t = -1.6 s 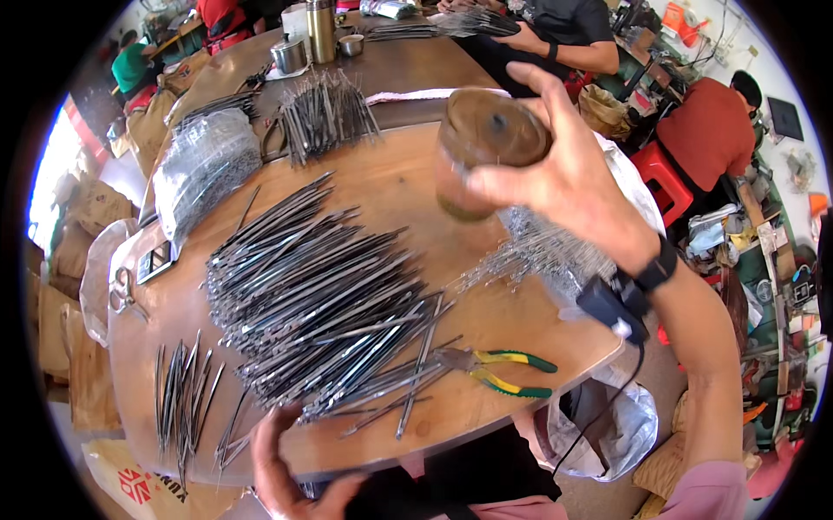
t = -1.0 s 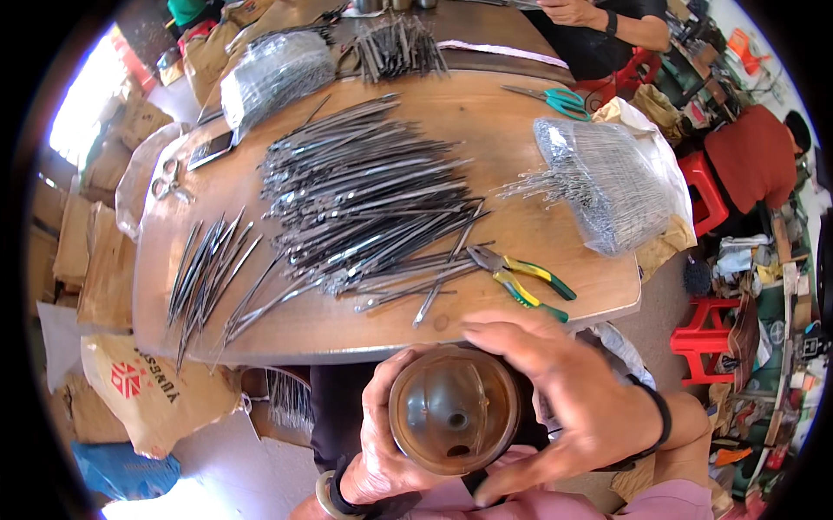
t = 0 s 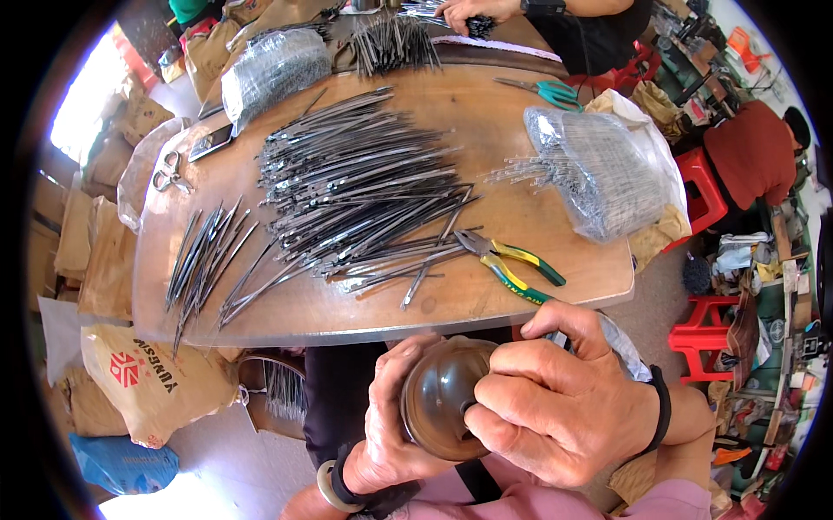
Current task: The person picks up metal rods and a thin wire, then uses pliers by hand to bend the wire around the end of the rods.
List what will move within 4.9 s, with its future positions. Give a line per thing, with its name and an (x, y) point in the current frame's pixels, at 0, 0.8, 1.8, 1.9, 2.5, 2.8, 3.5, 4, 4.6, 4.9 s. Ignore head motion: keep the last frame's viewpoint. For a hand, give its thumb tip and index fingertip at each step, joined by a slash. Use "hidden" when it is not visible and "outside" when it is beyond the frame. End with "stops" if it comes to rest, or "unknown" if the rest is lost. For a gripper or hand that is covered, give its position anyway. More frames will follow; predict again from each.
brown translucent tea cup: (449, 400) (531, 456) (467, 371) (466, 369) (478, 371) (480, 369) (520, 59) (541, 85) stops
round brown cup lid: (458, 398) (625, 365) (548, 370) (515, 367) (490, 362) (489, 363) (544, 36) (550, 62) stops
thin wire with looped end: hidden hidden hidden hidden hidden hidden hidden hidden (520, 132) (530, 253)
left hand: (493, 437)/(415, 345) (376, 511)/(351, 469) (517, 428)/(448, 315) (509, 417)/(453, 316) (507, 401)/(450, 315) (497, 411)/(439, 313) (408, 373)/(365, 312) (402, 359)/(391, 320) (413, 299)/(410, 290) (366, 249)/(367, 244)
right hand: (498, 434)/(481, 419) (621, 384)/(643, 370) (558, 396)/(584, 382) (541, 384)/(542, 372) (512, 426)/(508, 339) (492, 404)/(476, 281) (519, 50)/(560, 11) (530, 76)/(571, 42) (529, 132)/(529, 127) (596, 265)/(594, 247)

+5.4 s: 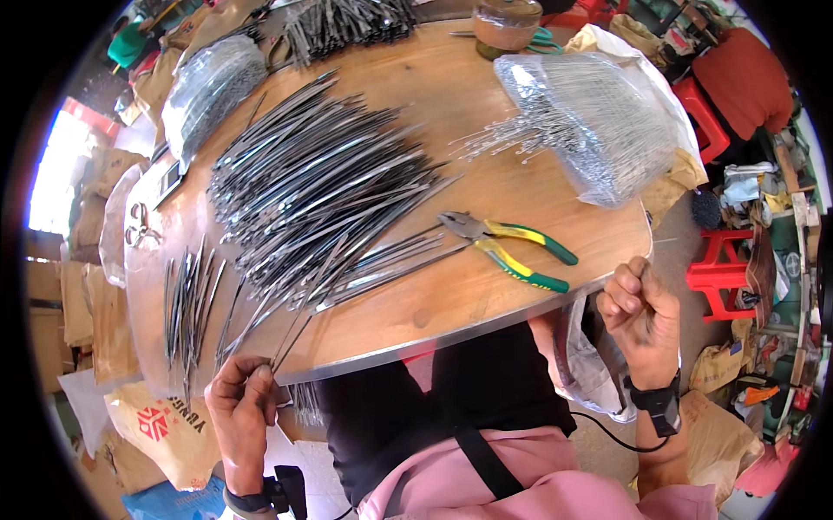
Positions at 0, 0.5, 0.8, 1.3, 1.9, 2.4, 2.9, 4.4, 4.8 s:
yellow and green pliers: (492, 239) (492, 239) (492, 239) (492, 239) (492, 239) (495, 234) (535, 355) (456, 140) (678, 78)
hinged metal rod pair: (310, 312) (305, 338) (357, 360) (413, 351) (439, 357) (402, 355) (468, 377) (267, 319) hidden
thin wire with looped end: (573, 289) (495, 370) (492, 361) (462, 382) (453, 399) (433, 368) (450, 365) hidden hidden
left hand: (268, 379)/(272, 378) (330, 422)/(336, 333) (418, 404)/(413, 385) (442, 425)/(443, 417) (441, 412)/(458, 384) (430, 367)/(441, 373) (452, 373)/(455, 369) (222, 347)/(209, 333) (346, 325)/(344, 312)
right hand: (655, 272)/(641, 272) (602, 302)/(586, 301) (586, 325)/(588, 304) (494, 357)/(490, 350) (480, 377)/(478, 374) (513, 275)/(527, 245) (524, 398)/(532, 363) (494, 162)/(483, 145) (588, 154)/(606, 128)

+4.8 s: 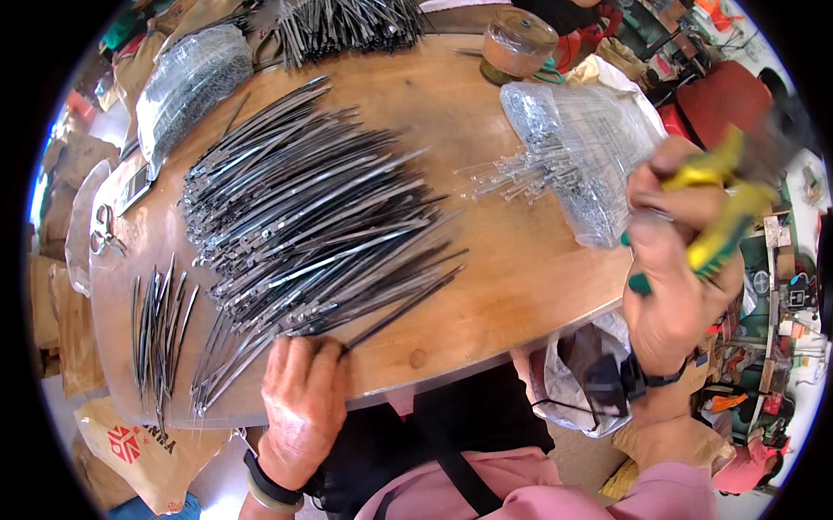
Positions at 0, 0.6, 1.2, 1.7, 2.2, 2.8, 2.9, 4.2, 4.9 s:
yellow and green pliers: (731, 185) (661, 289) (596, 343) (537, 340) (468, 382) (459, 425) (466, 424) (463, 318) (440, 336)
hinged metal rod pair: (384, 322) (383, 338) (423, 365) (434, 366) (446, 353) (442, 377) (444, 377) (209, 366) hidden
thin wire with looped end: (638, 214) (532, 353) (502, 394) (470, 405) (451, 415) (427, 459) (426, 456) hidden hidden
small bunch of wired metal rods: (224, 367) (224, 367) (224, 367) (224, 367) (224, 367) (224, 367) (224, 367) (203, 365) (169, 331)
left hand: (334, 360)/(333, 348) (402, 424)/(399, 365) (430, 422)/(423, 419) (429, 428)/(422, 421) (431, 439)/(423, 434) (439, 429)/(452, 424) (435, 425)/(448, 422) (207, 387)/(181, 365) (177, 361)/(158, 337)
right hand: (626, 229)/(644, 203) (645, 312)/(635, 296) (550, 378)/(551, 361) (508, 396)/(506, 378) (505, 392)/(496, 373) (489, 425)/(482, 412) (492, 425)/(489, 408) (456, 362)/(475, 348) (441, 374)/(459, 350)

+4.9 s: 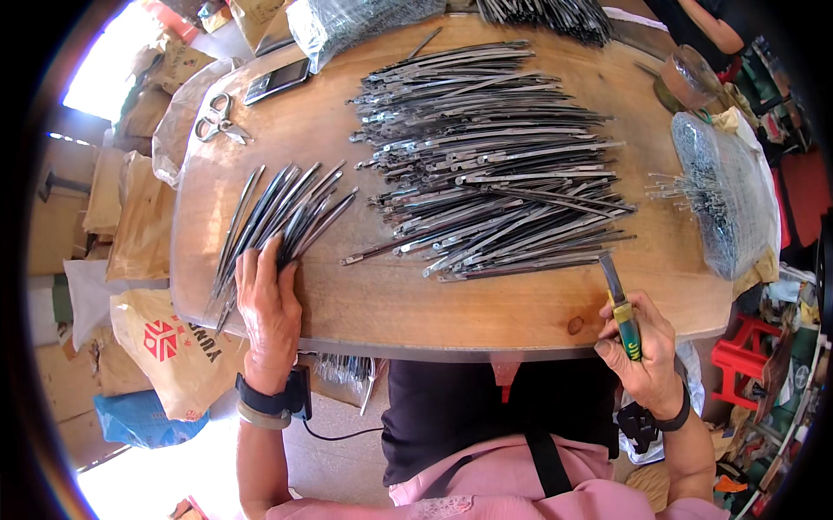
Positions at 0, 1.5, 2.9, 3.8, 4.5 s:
yellow and green pliers: (621, 309) (748, 301) (572, 382) (578, 392) (678, 210)
hinged metal rod pair: hidden (525, 332) (517, 420) (549, 384) (395, 291)
thin wire with looped end: hidden (665, 278) (509, 442) (548, 372) hidden
left hand: (287, 268)/(276, 236) (550, 402)/(565, 363) (532, 394)/(552, 367) (531, 386)/(533, 386) (390, 313)/(372, 268)
right hand: (595, 347)/(610, 330) (713, 318)/(714, 306) (611, 393)/(609, 379) (587, 427)/(597, 398) (699, 238)/(702, 216)

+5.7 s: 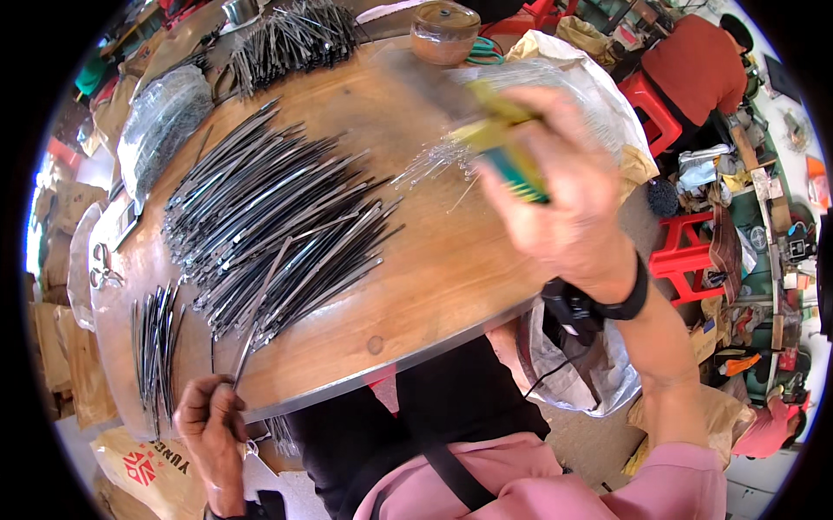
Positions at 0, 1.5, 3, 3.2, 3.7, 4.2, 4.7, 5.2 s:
yellow and green pliers: (484, 123) (396, 358) (444, 406) (400, 406) (434, 349) (431, 349) (443, 220) (682, 231)
hinged metal rod pair: (258, 318) (333, 354) (396, 418) (358, 423) (197, 375) (174, 363) hidden hidden
thin wire with looped end: hidden (395, 402) (380, 405) (337, 408) hidden hidden hidden hidden
left hand: (229, 387)/(231, 381) (388, 435)/(387, 435) (380, 417)/(367, 413) (340, 419)/(325, 414) (211, 411)/(194, 397) (180, 400)/(161, 385) (281, 336)/(276, 321) (262, 344)/(264, 337)
right hand: (493, 168)/(496, 141) (448, 366)/(430, 352) (465, 436)/(453, 407) (428, 437)/(417, 405) (414, 394)/(427, 372) (430, 385)/(433, 358) (485, 225)/(473, 209) (629, 227)/(641, 222)

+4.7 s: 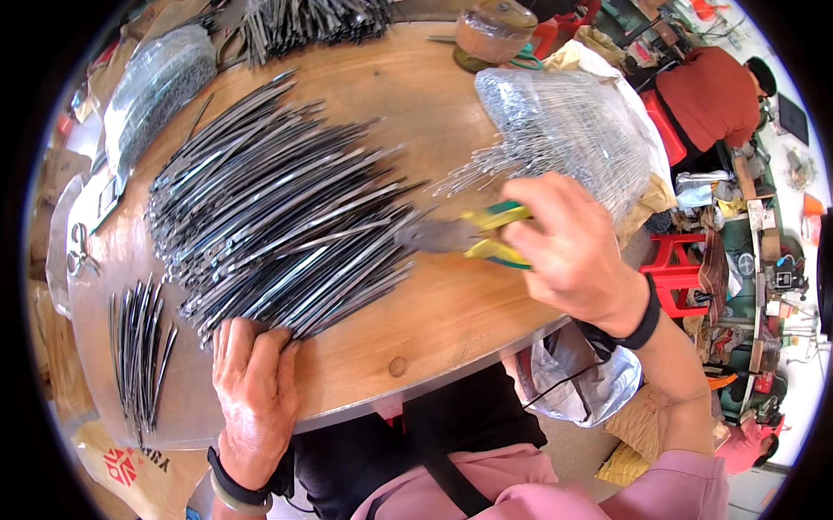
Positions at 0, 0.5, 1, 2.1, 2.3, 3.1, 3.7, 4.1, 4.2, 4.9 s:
yellow and green pliers: (482, 235) (714, 280) (624, 288) (452, 381) (435, 388) (482, 400) (457, 414) (419, 408) (416, 411) (415, 414)
hinged metal rod pair: hidden (304, 323) (297, 369) (365, 374) (365, 373) (399, 411) (421, 432) (367, 393) (307, 381) (286, 376)
thin wire with looped end: hidden (647, 247) (550, 333) (440, 424) (433, 426) (400, 437) (399, 417) (352, 398) (333, 394) hidden
left hand: (285, 351)/(280, 335) (265, 362)/(267, 354) (357, 463)/(346, 375) (418, 454)/(420, 451) (416, 457)/(421, 449) (396, 433)/(402, 430) (396, 429)/(397, 430) (349, 413)/(355, 410) (330, 397)/(342, 392) (322, 382)/(337, 377)
right hand: (525, 246)/(518, 229) (669, 270)/(680, 267) (645, 303)/(630, 300) (491, 389)/(480, 375) (478, 394)/(464, 383) (485, 439)/(473, 402) (474, 446)/(473, 416) (432, 451)/(423, 413) (419, 458)/(408, 418) (426, 443)/(420, 419)

